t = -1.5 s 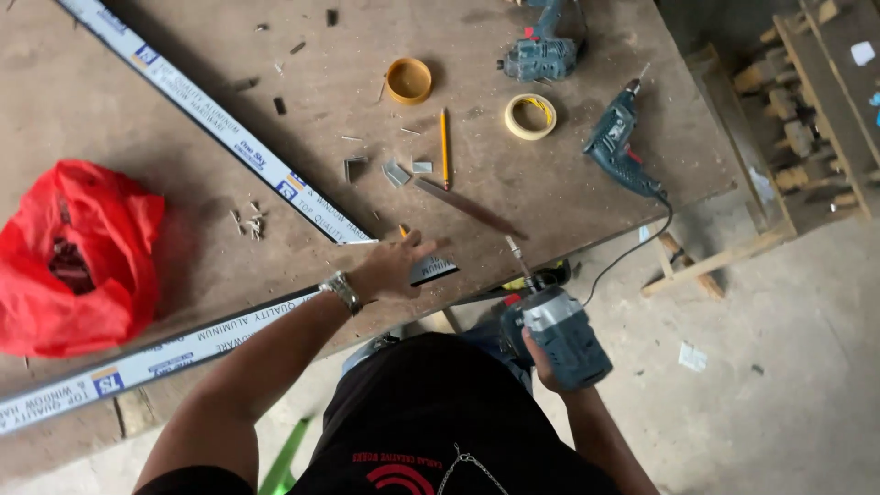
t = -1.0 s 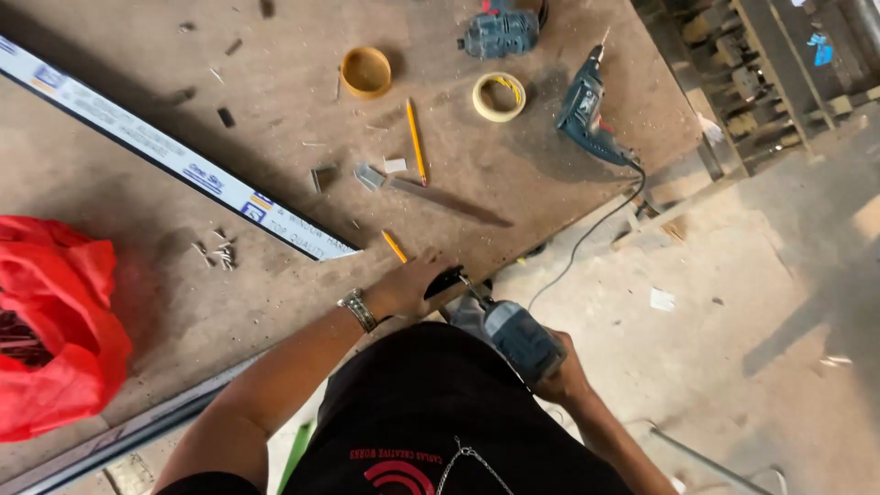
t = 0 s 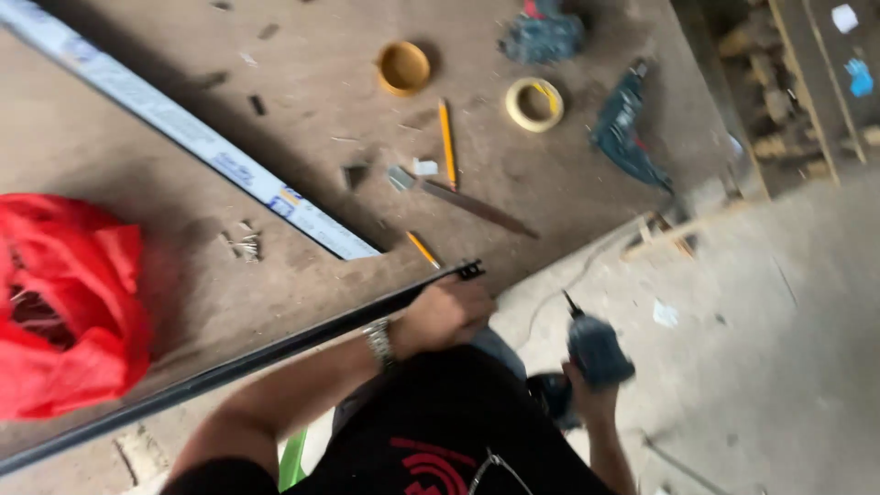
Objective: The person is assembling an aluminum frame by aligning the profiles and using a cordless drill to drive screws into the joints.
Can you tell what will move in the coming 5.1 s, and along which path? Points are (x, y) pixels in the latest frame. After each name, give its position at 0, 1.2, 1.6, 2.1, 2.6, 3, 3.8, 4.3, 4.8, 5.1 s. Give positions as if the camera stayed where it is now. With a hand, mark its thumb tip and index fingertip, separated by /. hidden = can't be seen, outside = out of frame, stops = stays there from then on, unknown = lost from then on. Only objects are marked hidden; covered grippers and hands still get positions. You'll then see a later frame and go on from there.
blue cordless impact driver: (594, 355) (547, 357) (547, 356) (535, 347) (523, 288) (513, 287) (501, 285) stops
left hand: (484, 316)/(487, 308) (472, 329)/(475, 322) (477, 333)/(484, 329) (470, 316)/(469, 307) (440, 265)/(472, 278) (434, 267)/(468, 278) (443, 270)/(478, 271) (454, 260)/(482, 262) (460, 258)/(488, 257) (474, 260)/(487, 268)
right hand: (565, 362)/(584, 350) (527, 381)/(534, 364) (540, 375)/(539, 358) (525, 373)/(531, 373) (522, 315)/(545, 311) (517, 309)/(536, 306) (506, 300)/(525, 300) (509, 296)/(525, 297) (519, 295)/(528, 295) (515, 295)/(518, 293)

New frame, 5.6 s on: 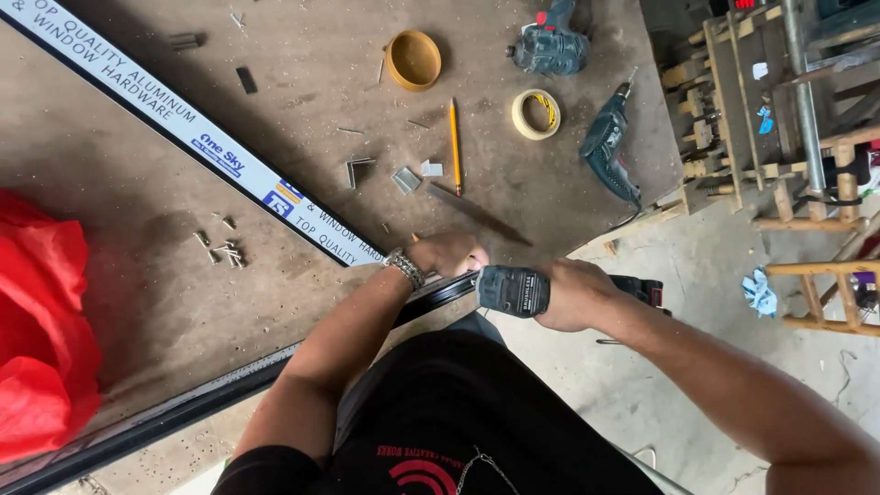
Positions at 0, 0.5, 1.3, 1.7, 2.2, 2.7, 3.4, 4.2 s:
blue cordless impact driver: (520, 292) (519, 299) (512, 296) (514, 298) (513, 299) (539, 257) (548, 357) (505, 351)
long black aluminum profile with printed film: (227, 392) (230, 387) (248, 386) (252, 380) (248, 377) (224, 400) (236, 394) (437, 315)
left hand: (480, 265)/(471, 274) (483, 267)/(470, 277) (481, 264)/(463, 266) (478, 263)/(462, 262) (469, 261)/(458, 267) (457, 319)/(468, 279) (462, 310)/(479, 280) (514, 297)/(526, 265)
right hand: (540, 305)/(533, 302) (540, 310)/(526, 301) (533, 308)/(528, 292) (536, 318)/(530, 293) (537, 314)/(529, 293) (549, 298)/(548, 287) (520, 364)/(527, 345) (482, 374)/(520, 337)

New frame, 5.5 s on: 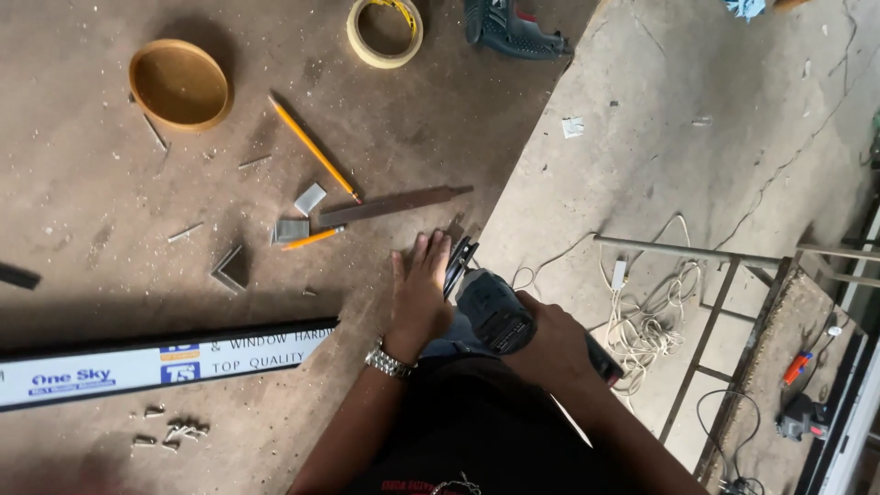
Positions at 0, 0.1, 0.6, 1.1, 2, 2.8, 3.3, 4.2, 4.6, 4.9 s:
blue cordless impact driver: (498, 315) (495, 316) (495, 315) (495, 324) (493, 316) (493, 313) (495, 315) (454, 116) (401, 121) (447, 134)
long black aluminum profile with printed film: (455, 272) (452, 276) (344, 420) (348, 420) (347, 417) (349, 418) (348, 419) (219, 460) outside outside
left hand: (437, 300)/(445, 236) (437, 303)/(445, 239) (434, 302)/(445, 240) (431, 306)/(444, 240) (432, 302)/(445, 237) (433, 302)/(447, 238) (430, 302)/(446, 240) (458, 321)/(462, 300) (638, 462)/(646, 440) (672, 491)/outside
right hand: (496, 340)/(509, 308) (491, 344)/(509, 309) (499, 348)/(514, 316) (492, 349)/(512, 313) (489, 335)/(505, 304) (491, 333)/(508, 300) (508, 321)/(507, 288) (469, 144)/(465, 99) (411, 141)/(393, 90) (671, 318)/(640, 315)

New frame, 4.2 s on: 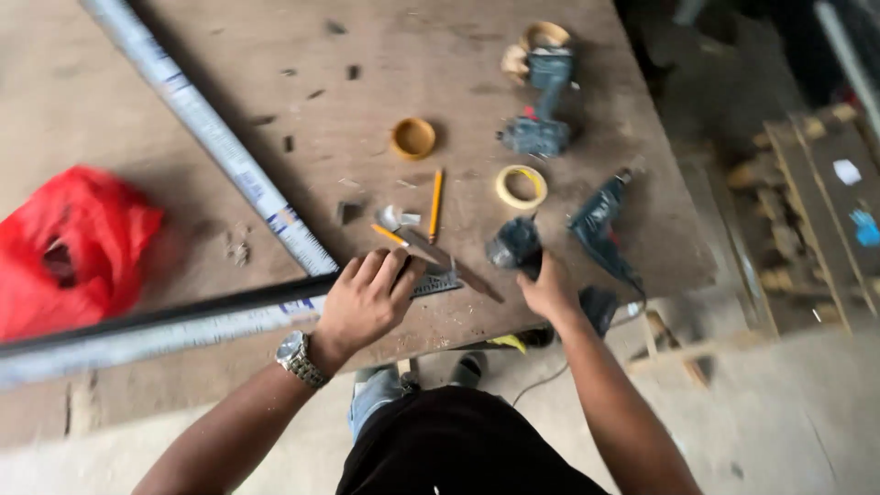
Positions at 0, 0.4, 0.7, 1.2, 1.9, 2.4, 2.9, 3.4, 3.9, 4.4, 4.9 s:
blue cordless impact driver: (523, 250) (489, 226) (503, 234) stops
long black aluminum profile with printed film: (206, 323) (177, 345) (168, 364) (158, 393) (186, 354) (185, 359) (214, 353) (174, 364) stops
long yellow pencil: (436, 205) (436, 205) (436, 205) (436, 205) (436, 205) (436, 205) (436, 205) (436, 205) (436, 205) (452, 204) (485, 305)
small silver corner bracket: (410, 219) (410, 219) (410, 219) (410, 219) (410, 219) (410, 219) (410, 219) (410, 219) (297, 212) (293, 273) (423, 304)
left hand: (406, 286)/(418, 264) (402, 317)/(417, 309) (400, 336)/(417, 350) (372, 327)/(389, 449) (387, 333)/(376, 313) (339, 348)/(334, 315) (357, 329)/(345, 299) (403, 220)/(406, 216) (306, 227)/(309, 230) (305, 273)/(316, 263) (427, 300)/(431, 297)
right hand: (519, 272)/(539, 252) (487, 241)/(500, 213) (493, 285)/(476, 261) (458, 404)/(432, 349) (425, 320)/(425, 298) (427, 324)/(434, 287) (454, 314)/(455, 295) (414, 257)/(415, 255) (412, 229)/(419, 225) (440, 234)/(442, 204) (470, 317)/(472, 311)

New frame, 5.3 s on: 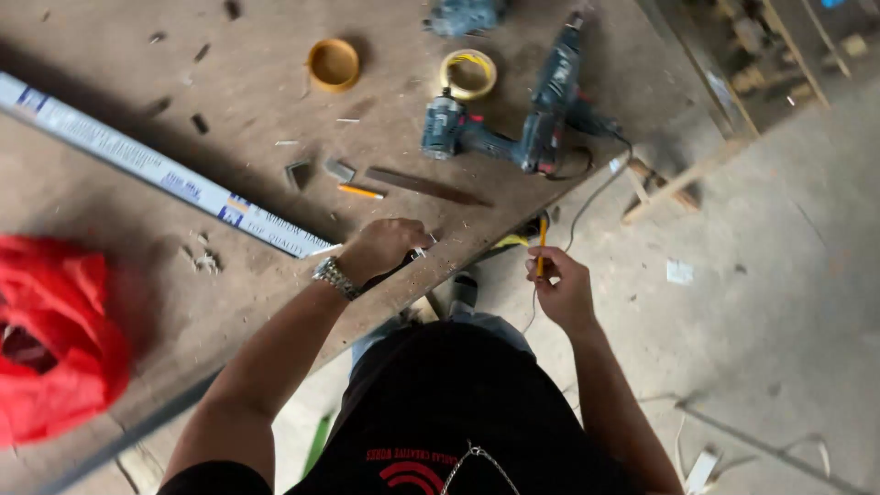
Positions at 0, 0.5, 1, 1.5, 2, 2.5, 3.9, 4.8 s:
long yellow pencil: (540, 247) (486, 293) (466, 290) (454, 272) (435, 266) (437, 262) (552, 269) (415, 164)
small silver corner bracket: (419, 252) (415, 247) (417, 250) (412, 247) (412, 249) (413, 248) (414, 250) (373, 266)
left hand: (414, 239)/(421, 253) (414, 244)/(420, 250) (413, 245)/(423, 251) (411, 243)/(420, 252) (412, 241)/(425, 249) (412, 241)/(423, 251) (415, 247)/(423, 251) (353, 265)/(343, 263)
right hand: (529, 265)/(527, 255) (476, 290)/(471, 281) (461, 289)/(458, 281) (447, 271)/(443, 266) (425, 265)/(420, 258) (424, 261)/(421, 256) (532, 252)/(526, 263) unknown

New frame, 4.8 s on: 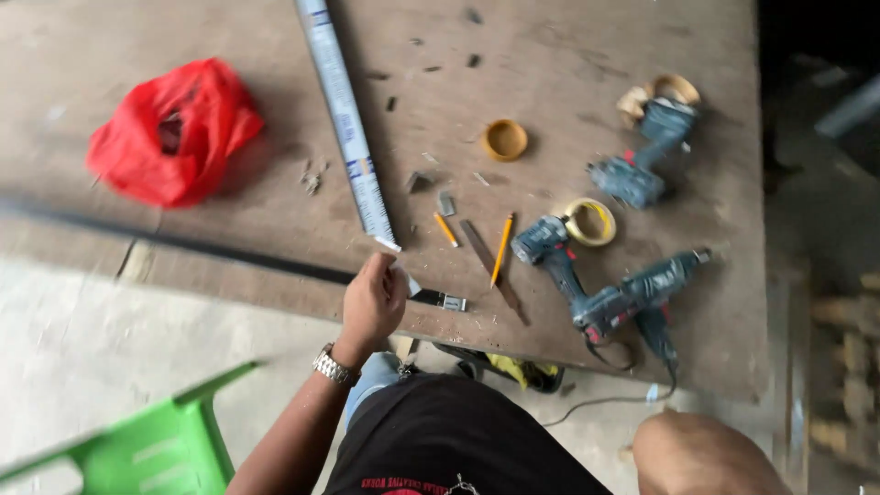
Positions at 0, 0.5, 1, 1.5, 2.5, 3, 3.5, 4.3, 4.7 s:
long black aluminum profile with printed film: (227, 254) (217, 235) (272, 232) stops
dark teal corded drill: (655, 290) (655, 290) (649, 281) (656, 289) (529, 390) (511, 354) (506, 352) (495, 349) (493, 345)
small silver corner bracket: (413, 286) (416, 295) (435, 319) (437, 324) (453, 338) stops
left hand: (400, 273)/(395, 265) (410, 290)/(407, 283) (432, 314)/(431, 311) (435, 318)/(435, 313) (457, 332)/(451, 330) (456, 328)/(452, 329) stops

